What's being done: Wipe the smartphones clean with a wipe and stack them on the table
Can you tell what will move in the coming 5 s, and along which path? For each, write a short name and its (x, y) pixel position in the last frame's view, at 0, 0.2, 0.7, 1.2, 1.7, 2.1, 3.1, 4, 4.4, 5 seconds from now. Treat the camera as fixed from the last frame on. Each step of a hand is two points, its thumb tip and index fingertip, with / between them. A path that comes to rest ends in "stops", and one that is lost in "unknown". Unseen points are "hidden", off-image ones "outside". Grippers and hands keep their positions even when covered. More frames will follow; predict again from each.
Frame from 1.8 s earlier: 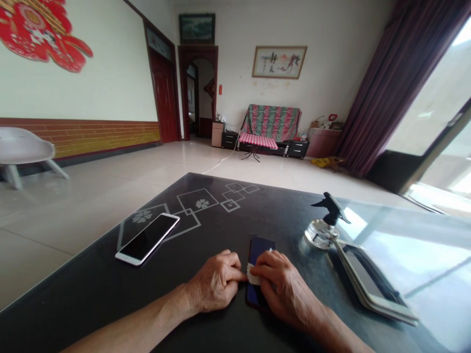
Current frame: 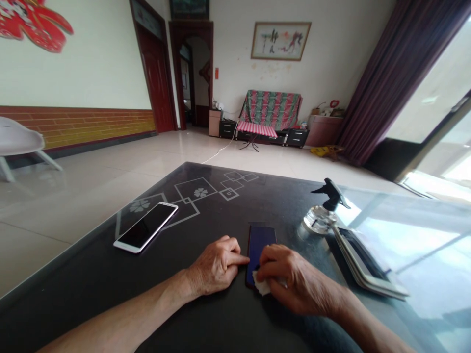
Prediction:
small white wipe: (261, 282) (258, 286) (271, 283) (269, 238) (270, 251) (271, 260) (256, 264) (252, 227) (254, 243) (253, 267)
right hand: (273, 279)/(260, 288) (270, 284)/(257, 291) (277, 276)/(270, 289) (275, 238)/(266, 238) (277, 250)/(268, 252) (278, 260)/(269, 261) (263, 266)/(255, 268) (258, 225)/(252, 227) (260, 242)/(253, 244) (261, 267)/(252, 269)

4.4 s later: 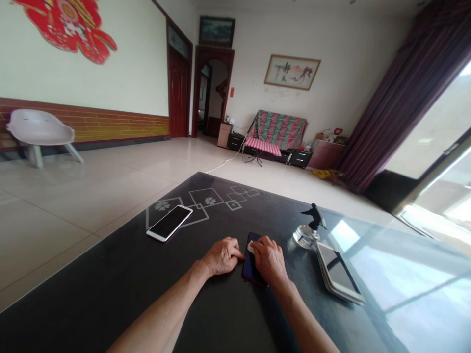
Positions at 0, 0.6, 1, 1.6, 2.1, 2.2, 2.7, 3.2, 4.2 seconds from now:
small white wipe: (251, 247) (248, 264) (250, 242) (250, 242) (252, 273) (253, 274) (251, 239) (249, 248) (249, 235)
right hand: (255, 246)/(250, 248) (254, 264)/(247, 266) (254, 242)/(249, 244) (254, 241)/(249, 242) (258, 273)/(250, 273) (259, 273)/(250, 273) (255, 238)/(250, 239) (254, 248)/(248, 249) (253, 234)/(248, 235)

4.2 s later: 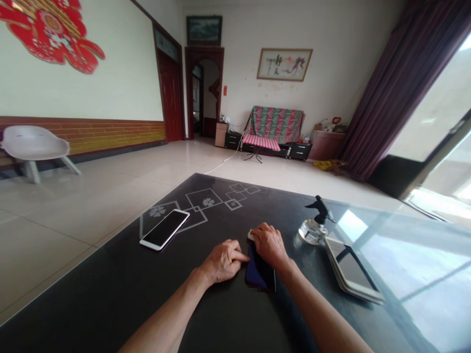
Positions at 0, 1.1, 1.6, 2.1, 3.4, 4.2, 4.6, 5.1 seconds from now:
small white wipe: (251, 235) (269, 269) (268, 258) (259, 234) (251, 234) (249, 270) (251, 275) (266, 259)
right hand: (255, 233)/(250, 235) (275, 271)/(266, 270) (274, 257)/(266, 257) (263, 235)/(259, 238) (255, 232)/(250, 234) (256, 270)/(248, 271) (258, 275)/(250, 276) (272, 258)/(263, 258)

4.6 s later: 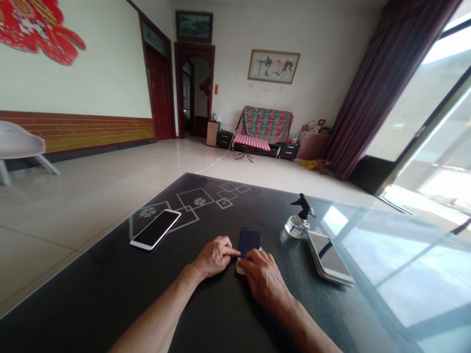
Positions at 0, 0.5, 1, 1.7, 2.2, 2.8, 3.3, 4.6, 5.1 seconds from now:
small white wipe: (241, 268) (255, 253) (248, 230) (256, 234) (256, 229) (252, 248) (251, 231) (256, 233) (256, 231)
left hand: (227, 254)/(242, 255) (227, 254)/(242, 255) (227, 254)/(241, 254) (228, 253)/(241, 254) (228, 253)/(241, 254) (227, 253)/(241, 253) (228, 253)/(241, 254) (231, 253)/(240, 253) (260, 275)/(239, 262)
right hand: (247, 267)/(240, 269) (260, 252)/(252, 252) (252, 229)/(247, 230) (261, 233)/(255, 231) (260, 228)/(255, 227) (258, 242)/(253, 247) (255, 231)/(249, 231) (262, 232)/(257, 233) (261, 230)/(258, 230)

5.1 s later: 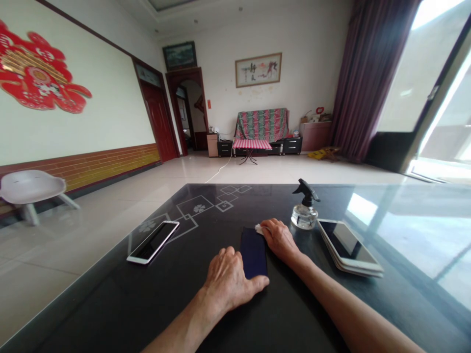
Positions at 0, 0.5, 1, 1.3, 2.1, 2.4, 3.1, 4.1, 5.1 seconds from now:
dark blue smartphone: (254, 255) (254, 256) (254, 255) (254, 255) (241, 259) (236, 261) stops
small white wipe: (258, 228) (259, 230) (260, 230) (261, 230) (254, 233) (249, 241) (249, 241) (253, 258) (250, 250)
left hand: (265, 276)/(242, 266) (268, 282)/(245, 262) (269, 278)/(246, 261) (268, 279)/(246, 259) (226, 286)/(229, 250) (222, 288)/(222, 255) (222, 285)/(225, 250) (221, 287)/(225, 250) (218, 284)/(224, 250)
right hand: (264, 226)/(261, 228) (266, 228)/(260, 230) (266, 227)/(260, 229) (267, 228)/(261, 230) (260, 230)/(258, 232) (256, 240)/(252, 242) (256, 241)/(251, 244) (261, 254)/(256, 261) (256, 248)/(250, 254)

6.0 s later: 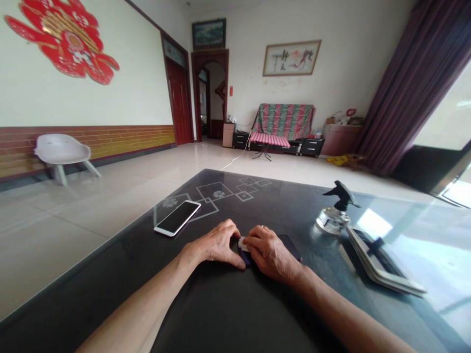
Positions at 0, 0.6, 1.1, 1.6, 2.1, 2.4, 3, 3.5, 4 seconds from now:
dark blue smartphone: (269, 251) (259, 251) (268, 249) (259, 252) (263, 249) (264, 249) (265, 247) (263, 243) (261, 244)
small white wipe: (243, 243) (271, 239) (241, 246) (272, 240) (279, 235) (280, 235) (281, 234) (264, 237) (269, 239)
left hand: (243, 269)/(241, 239) (244, 270)/(241, 239) (242, 269)/(242, 239) (242, 269)/(242, 241) (245, 273)/(245, 240) (245, 271)/(246, 240) (245, 265)/(249, 237) (248, 260)/(247, 234) (243, 255)/(247, 231)
right hand: (249, 245)/(241, 245) (277, 239)/(270, 240) (249, 248)/(242, 250) (279, 240)/(271, 241) (286, 235)/(279, 236) (286, 234)/(279, 234) (287, 234)/(281, 235) (273, 241)/(262, 238) (278, 243)/(269, 241)

